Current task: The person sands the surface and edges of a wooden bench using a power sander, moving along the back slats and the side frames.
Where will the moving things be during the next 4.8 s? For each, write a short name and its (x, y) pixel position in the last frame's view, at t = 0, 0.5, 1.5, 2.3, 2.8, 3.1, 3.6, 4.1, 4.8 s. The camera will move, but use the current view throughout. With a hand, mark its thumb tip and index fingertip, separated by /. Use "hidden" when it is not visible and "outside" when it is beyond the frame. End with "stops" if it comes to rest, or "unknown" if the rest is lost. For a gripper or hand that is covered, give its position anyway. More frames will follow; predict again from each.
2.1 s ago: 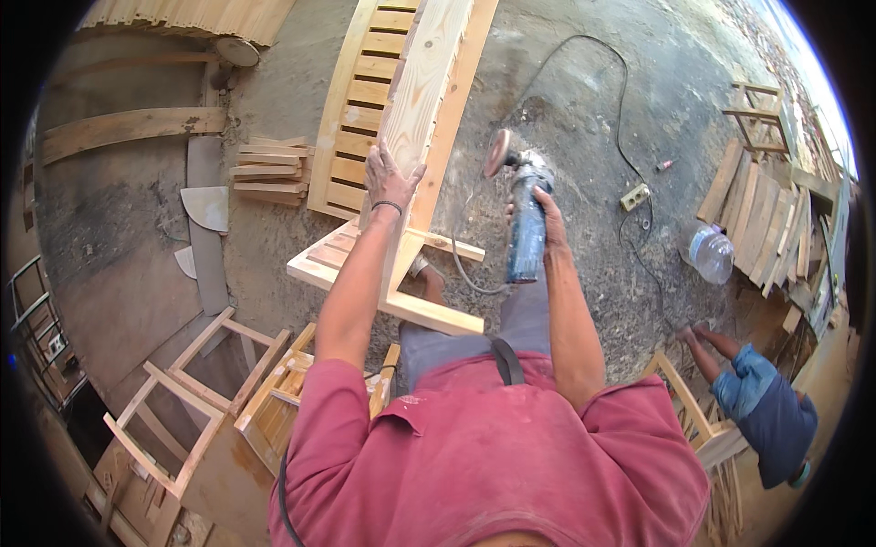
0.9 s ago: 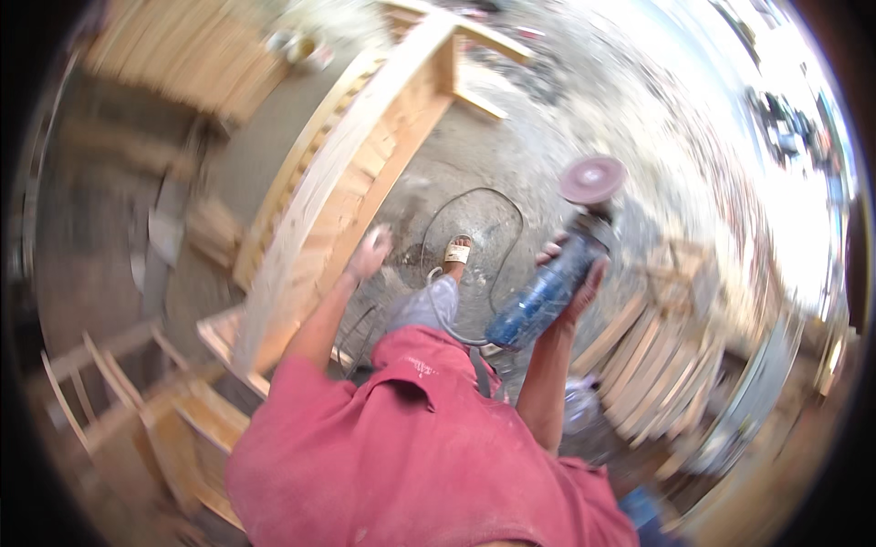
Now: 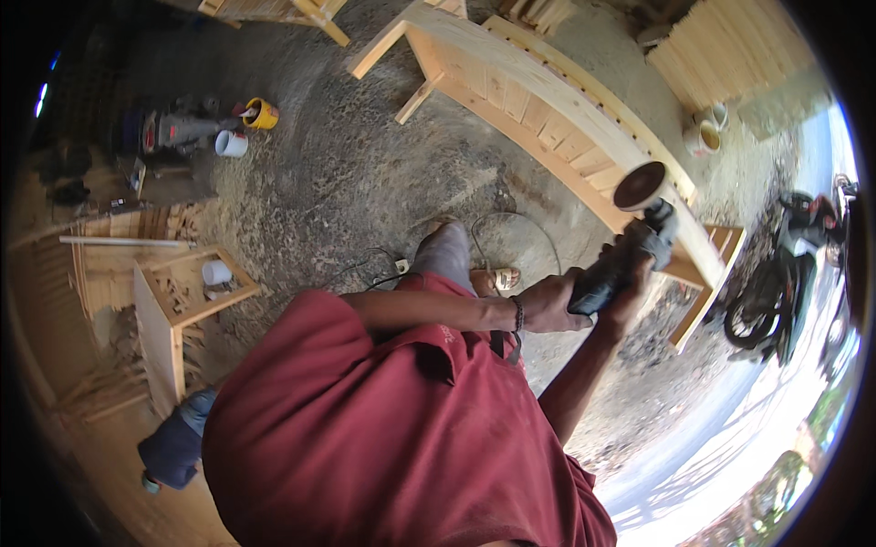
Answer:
blue angle grinder with sanding disc: (626, 256) (472, 143) (423, 112) (435, 100) (459, 132) (521, 204) (615, 277) (633, 276) (634, 273)
left hand: (583, 325)/(582, 277) (468, 190)/(470, 186) (453, 203)/(454, 195) (452, 200)/(453, 193) (443, 194)/(444, 188) (512, 133)/(516, 132) (647, 198)/(673, 200) (637, 185)/(667, 192) (634, 184)/(662, 190)
right hand: (650, 257)/(635, 231) (472, 124)/(470, 122) (414, 117)/(425, 99) (424, 102)/(439, 87) (448, 130)/(472, 125) (523, 193)/(541, 210) (624, 272)/(622, 294) (643, 271)/(640, 293) (645, 269)/(641, 290)

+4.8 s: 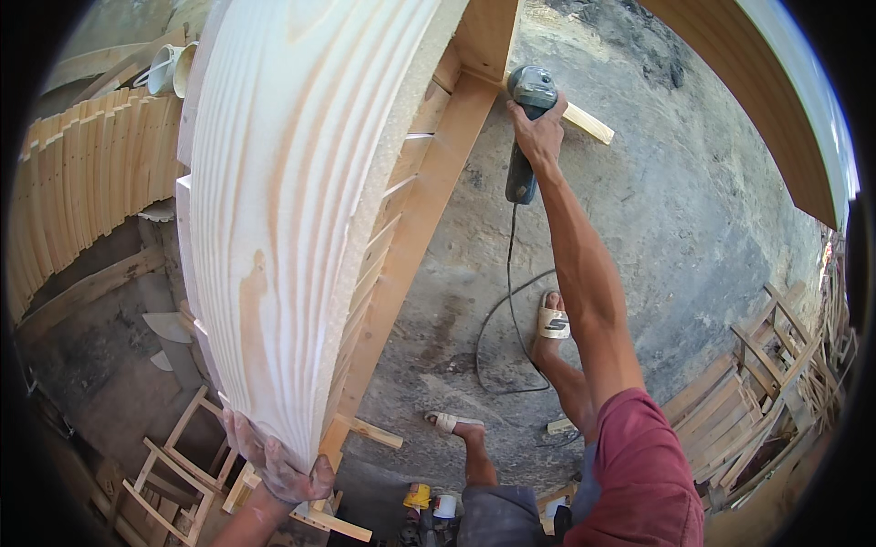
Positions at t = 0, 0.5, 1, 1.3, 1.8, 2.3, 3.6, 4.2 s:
blue angle grinder with sanding disc: (528, 127) (543, 139) (590, 168) (556, 145) (643, 204) (820, 262) hidden hidden
black power cord: (480, 335) (480, 335) (480, 335) (480, 335) (480, 335) (480, 335) (630, 147) outside
left hand: (319, 462)/(270, 437) (317, 459)/(267, 433) (313, 456)/(266, 430) (310, 450)/(262, 424) (305, 421)/(261, 400) (713, 427)/(684, 393) (745, 178)/(740, 199) unknown
right hand: (511, 103)/(562, 92) (524, 120)/(570, 104) (579, 145)/(623, 138) (538, 134)/(579, 112) (639, 184)/(663, 166) (832, 225)/(808, 230) unknown

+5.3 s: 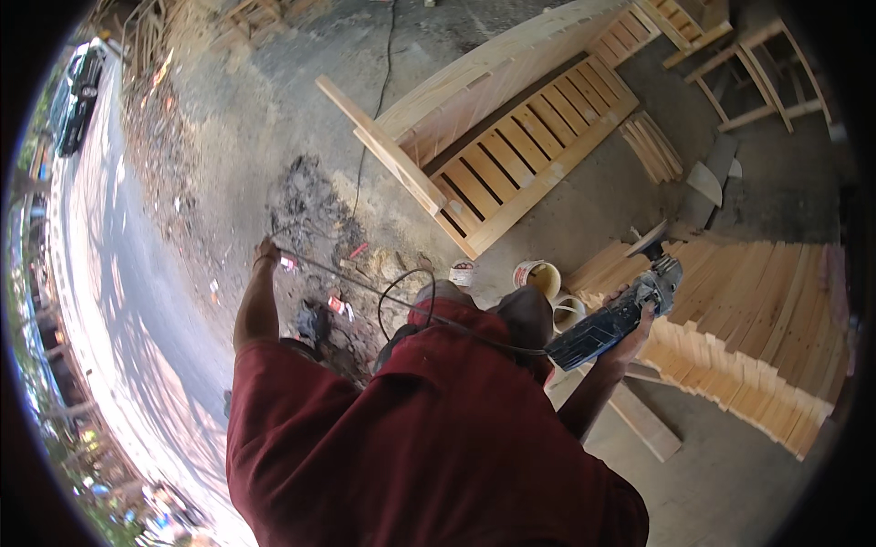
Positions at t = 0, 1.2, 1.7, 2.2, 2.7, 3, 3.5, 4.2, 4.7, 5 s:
blue angle grinder with sanding disc: (619, 315) (686, 98) (659, 59) (596, 91) (537, 137) (524, 149) (498, 193) (495, 210) (488, 224) (485, 228)
black power cord: (335, 272) (499, 254) (514, 275) (531, 272) (523, 271) (513, 275) stops
left hand: (275, 245)/(271, 244) (450, 274)/(451, 279) (474, 306)/(456, 316) (491, 293)/(473, 310) (504, 286)/(498, 300) (505, 233)/(500, 241) (518, 183)/(504, 188) (515, 202)/(510, 202) (507, 220)/(505, 216) (507, 221)/(506, 216)
right hand: (648, 304)/(636, 285) (699, 77)/(678, 75) (662, 40)/(638, 43) (585, 77)/(569, 82) (532, 132)/(520, 134) (520, 147)/(507, 150) (491, 193)/(482, 194) (494, 221)/(475, 216) (492, 232)/(469, 234) (489, 238)/(466, 241)

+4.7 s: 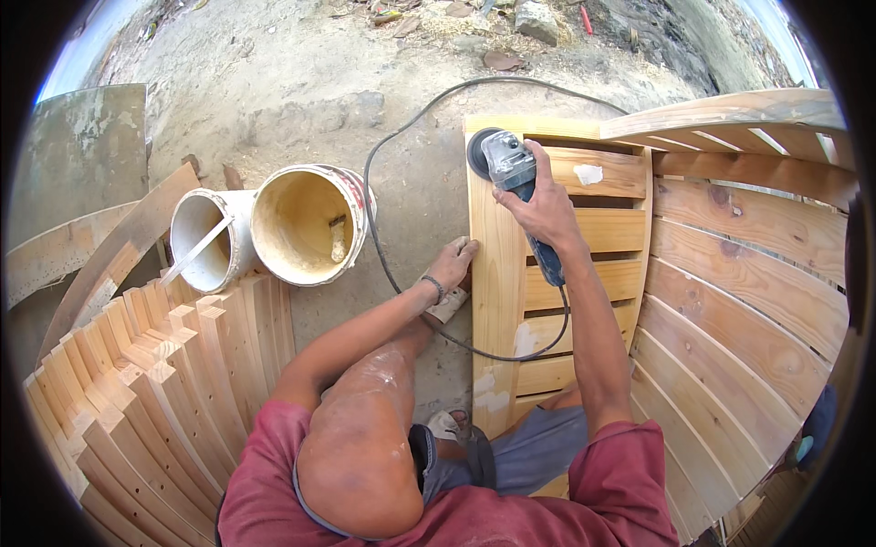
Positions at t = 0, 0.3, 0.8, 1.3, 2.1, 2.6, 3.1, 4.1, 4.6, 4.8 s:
blue angle grinder with sanding disc: (523, 198) (520, 184) (526, 166) (566, 173) (589, 176) (563, 189) (551, 194) (510, 225) (502, 161) (511, 216)
left hand: (476, 244)/(480, 246) (473, 243)/(479, 247) (474, 243)/(479, 248) (469, 243)/(472, 246) (469, 243)/(473, 250) (469, 244)/(472, 249) (467, 244)/(471, 248) (461, 304)/(455, 292) (445, 315)/(440, 299) (442, 317)/(427, 308)
right hand: (500, 192)/(530, 144) (494, 175)/(524, 128) (500, 147)/(540, 110) (544, 149)/(591, 126) (576, 144)/(622, 135) (545, 164)/(591, 146) (532, 174)/(577, 148) (491, 230)/(516, 175) (476, 159)/(510, 110) (487, 214)/(522, 165)

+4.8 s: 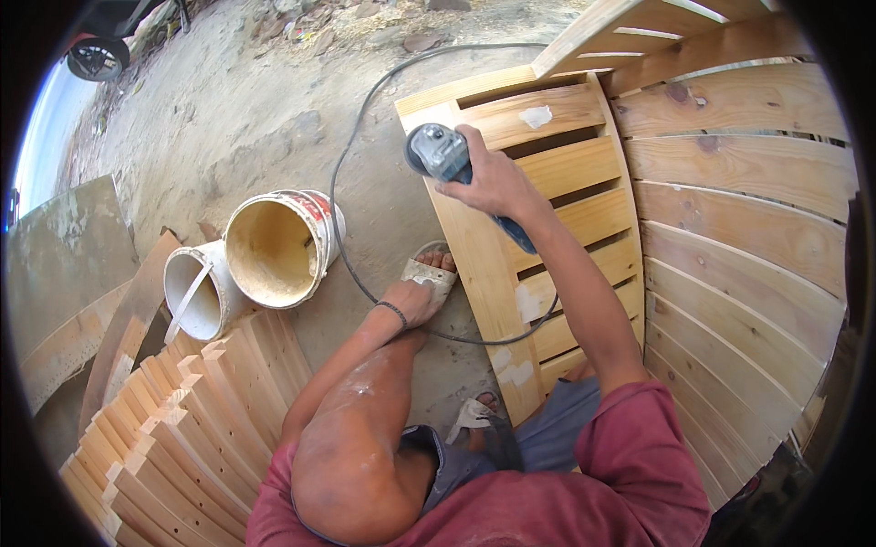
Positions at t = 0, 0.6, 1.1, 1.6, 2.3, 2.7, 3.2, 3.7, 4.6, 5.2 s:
blue angle grinder with sanding disc: (468, 182) (571, 159) (609, 146) (616, 140) (620, 143) (610, 152) (561, 150) (615, 169) (511, 184) (614, 180)
right hand: (443, 188)/(463, 130) (549, 139)/(585, 109) (593, 118)/(630, 103) (604, 108)/(639, 102) (609, 111)/(644, 103) (596, 124)/(635, 114) (545, 136)/(580, 105) (605, 141)/(641, 133) (492, 178)/(529, 135) (609, 149)/(646, 152)

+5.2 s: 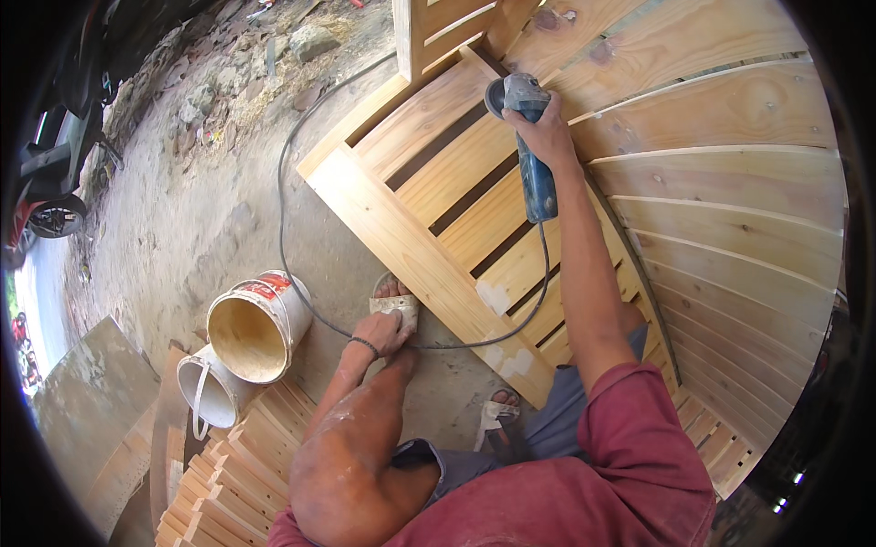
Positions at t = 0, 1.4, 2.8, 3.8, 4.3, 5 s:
blue angle grinder with sanding disc: (530, 139) (448, 228) (425, 248) (420, 233) (418, 209) (482, 281)
left hand: (411, 328)/(394, 328) (409, 336)/(393, 331) (417, 346)/(408, 343) (392, 349)/(384, 352) (381, 311)/(375, 315) (402, 217)/(385, 181)
right hand: (507, 113)/(553, 95) (433, 239)/(452, 179) (422, 267)/(400, 213) (414, 253)/(398, 197) (394, 217)/(408, 157) (464, 289)/(495, 238)

